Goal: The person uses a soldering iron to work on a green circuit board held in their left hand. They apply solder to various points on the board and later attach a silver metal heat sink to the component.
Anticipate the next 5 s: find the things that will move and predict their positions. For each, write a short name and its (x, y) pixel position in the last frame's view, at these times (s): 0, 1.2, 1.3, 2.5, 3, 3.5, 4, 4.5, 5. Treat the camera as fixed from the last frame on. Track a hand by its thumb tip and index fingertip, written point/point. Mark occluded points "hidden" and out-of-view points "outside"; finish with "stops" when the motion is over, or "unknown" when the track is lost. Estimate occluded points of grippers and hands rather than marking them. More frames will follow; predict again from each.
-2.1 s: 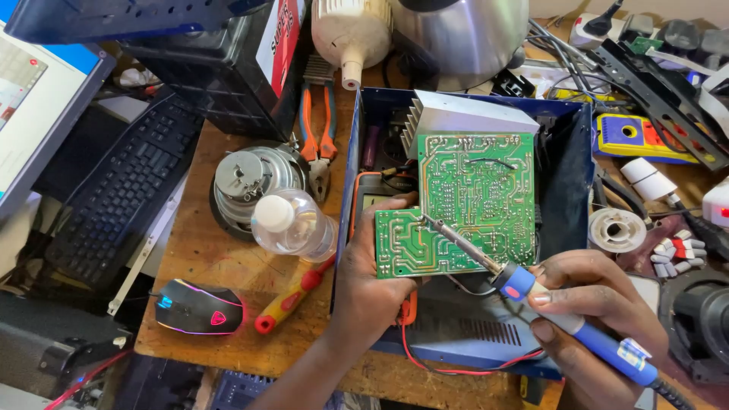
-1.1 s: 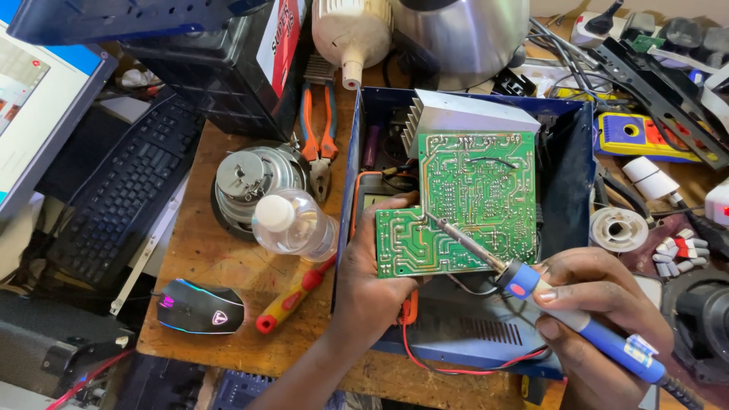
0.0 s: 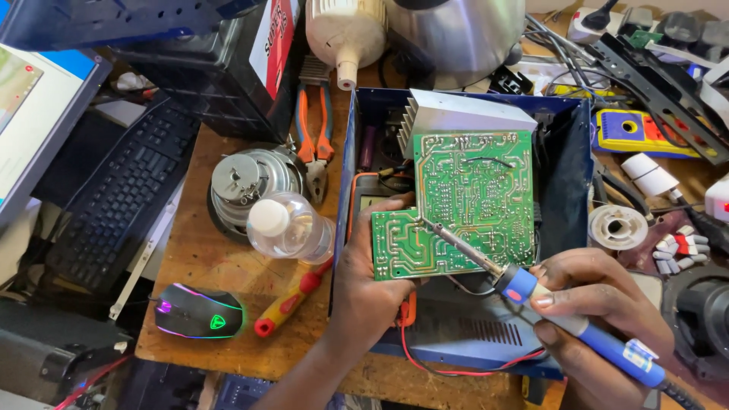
blue soldering iron: (547, 304) (542, 299) (541, 298) (538, 291) stops
right hand: (545, 330)/(540, 308) (536, 319)/(538, 295) (535, 318)/(538, 294) (530, 308)/(535, 285) stops

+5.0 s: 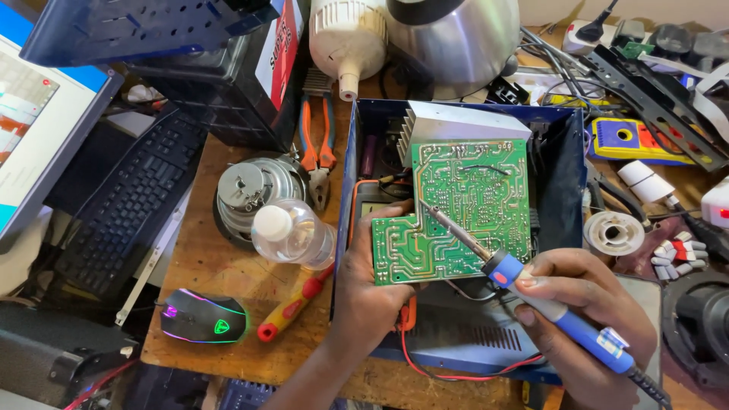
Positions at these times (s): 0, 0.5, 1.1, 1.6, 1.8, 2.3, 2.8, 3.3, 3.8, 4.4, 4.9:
right hand: (523, 310)/(523, 286) (519, 308)/(524, 282) (521, 308)/(524, 280) (523, 314)/(525, 288) (524, 309)/(522, 282) (523, 306)/(526, 272) stops

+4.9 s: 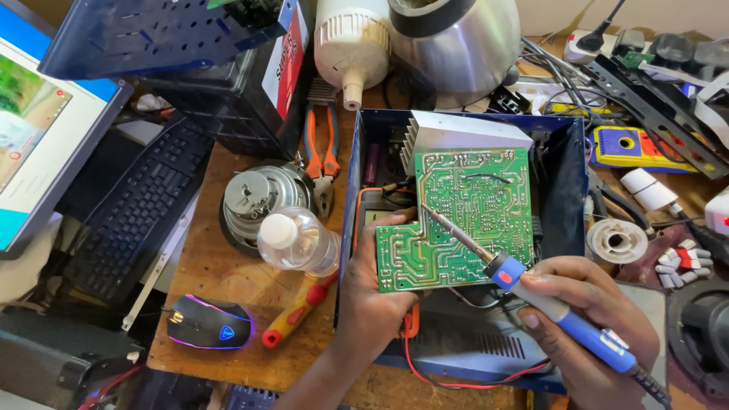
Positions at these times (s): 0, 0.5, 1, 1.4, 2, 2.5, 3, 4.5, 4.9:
green circuit board with heat sink: (467, 216) (466, 217) (466, 219) (465, 217) (464, 217) (457, 234) (457, 215) (468, 225) (466, 224)
blue soldering iron: (532, 292) (536, 303) (538, 304) (537, 299) (542, 302) (568, 284) (569, 287) (540, 312) (540, 310)
left hand: (425, 289)/(408, 223) (428, 289)/(407, 222) (428, 292)/(408, 222) (424, 289)/(407, 220) (431, 290)/(407, 223) (418, 309)/(387, 211) (383, 286)/(390, 200) (394, 301)/(408, 238) (390, 301)/(407, 238)
right hand: (524, 313)/(530, 282) (533, 323)/(530, 294) (533, 325)/(536, 293) (533, 320)/(534, 294) (546, 326)/(545, 295) (588, 310)/(583, 275) (595, 315)/(588, 281) (547, 330)/(543, 300) (548, 332)/(546, 300)

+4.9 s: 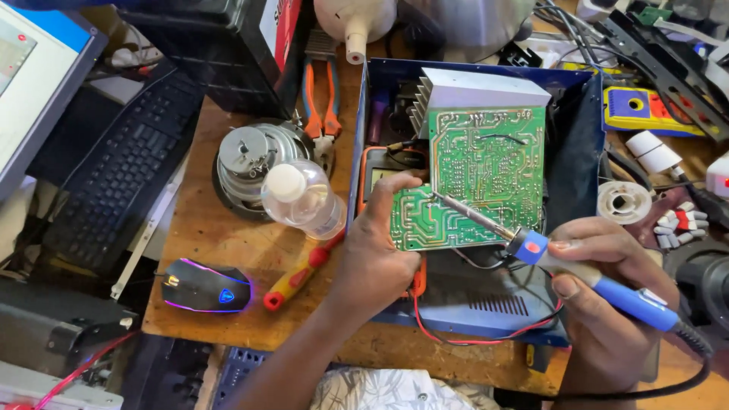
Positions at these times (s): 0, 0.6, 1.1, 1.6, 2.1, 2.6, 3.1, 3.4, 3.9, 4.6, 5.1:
blue soldering iron: (555, 260) (549, 266) (546, 269) (546, 268) (544, 270) (545, 267) (547, 267) (551, 268) (552, 270) (520, 299) (489, 308)
right hand: (563, 280)/(560, 250) (551, 293)/(548, 260) (544, 291)/(546, 271) (545, 292)/(541, 281) (538, 294)/(536, 281) (543, 291)/(540, 274) (546, 293)/(545, 274) (552, 293)/(551, 274) (552, 294)/(552, 273) (493, 330)/(502, 297) (466, 340)/(457, 326)

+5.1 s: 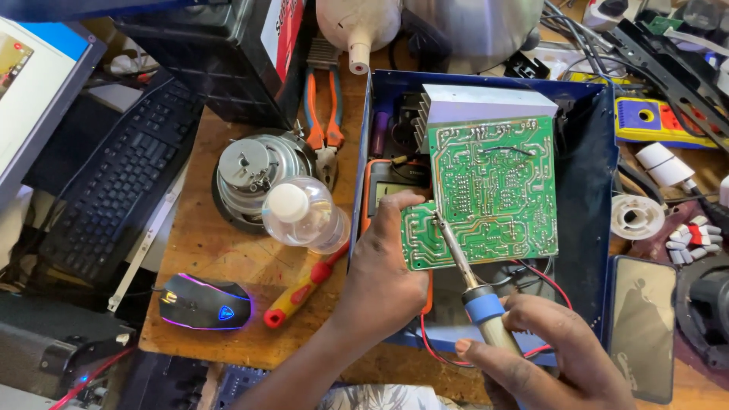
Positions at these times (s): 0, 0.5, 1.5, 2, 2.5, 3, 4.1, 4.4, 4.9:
blue soldering iron: (497, 334) (527, 325) (557, 303) (551, 291) (545, 299) (536, 310) (550, 323) stops
right hand: (472, 366)/(463, 353) (516, 345)/(499, 336) (552, 313)/(554, 304) (552, 307)/(552, 293) (530, 310)/(529, 294) (518, 320)/(510, 314) (535, 328)/(533, 325) stops

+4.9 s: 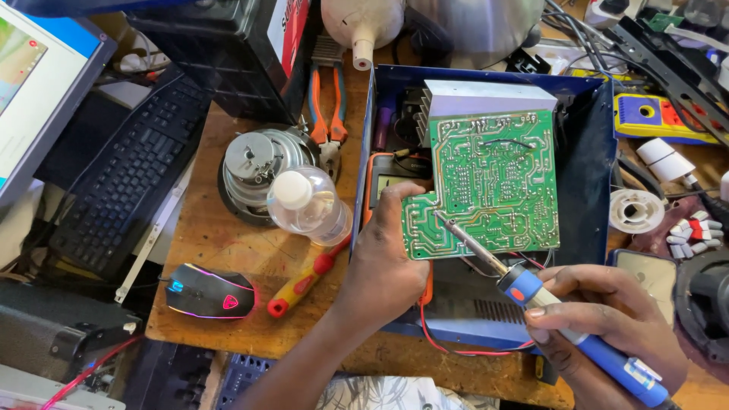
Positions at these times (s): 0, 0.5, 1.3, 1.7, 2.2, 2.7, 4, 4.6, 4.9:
blue soldering iron: (550, 311) (544, 317) (537, 322) (533, 325) (534, 320) (606, 261) (572, 303) (606, 314) (602, 310)
right hand: (535, 317)/(534, 315) (529, 326)/(521, 323) (518, 332)/(510, 329) (518, 332)/(507, 327) (515, 326)/(509, 328) (590, 264)/(602, 259) (571, 316)/(578, 291) (613, 325)/(612, 306) (610, 322)/(608, 305)

